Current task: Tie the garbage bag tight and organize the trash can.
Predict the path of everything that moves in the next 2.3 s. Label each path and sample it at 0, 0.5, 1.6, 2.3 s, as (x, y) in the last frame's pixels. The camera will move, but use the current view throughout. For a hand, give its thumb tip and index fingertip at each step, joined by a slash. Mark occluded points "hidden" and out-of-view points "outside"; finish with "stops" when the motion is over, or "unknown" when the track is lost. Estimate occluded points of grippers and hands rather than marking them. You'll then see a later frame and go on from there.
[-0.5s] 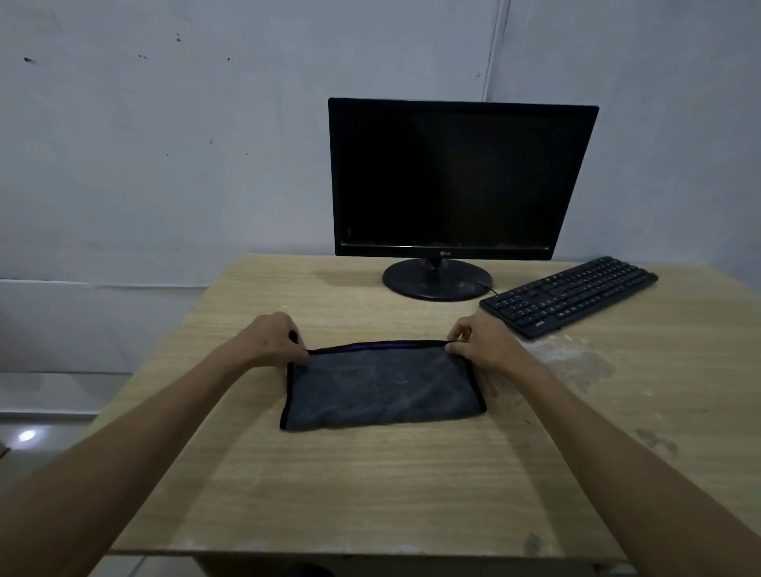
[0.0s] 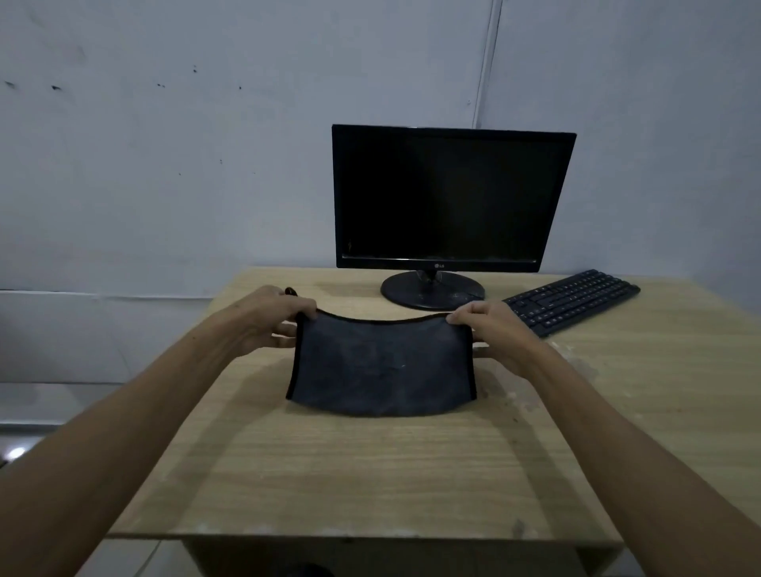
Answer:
dark gray cloth with black trim: (383, 365) (396, 358) (353, 343) (264, 288)
left hand: (317, 319)/(312, 315) (403, 277)/(394, 292) (321, 321)/(322, 325) (244, 263)/(243, 270)
right hand: (447, 319)/(447, 326) (408, 282)/(402, 288) (384, 295)/(378, 291) (290, 266)/(296, 265)

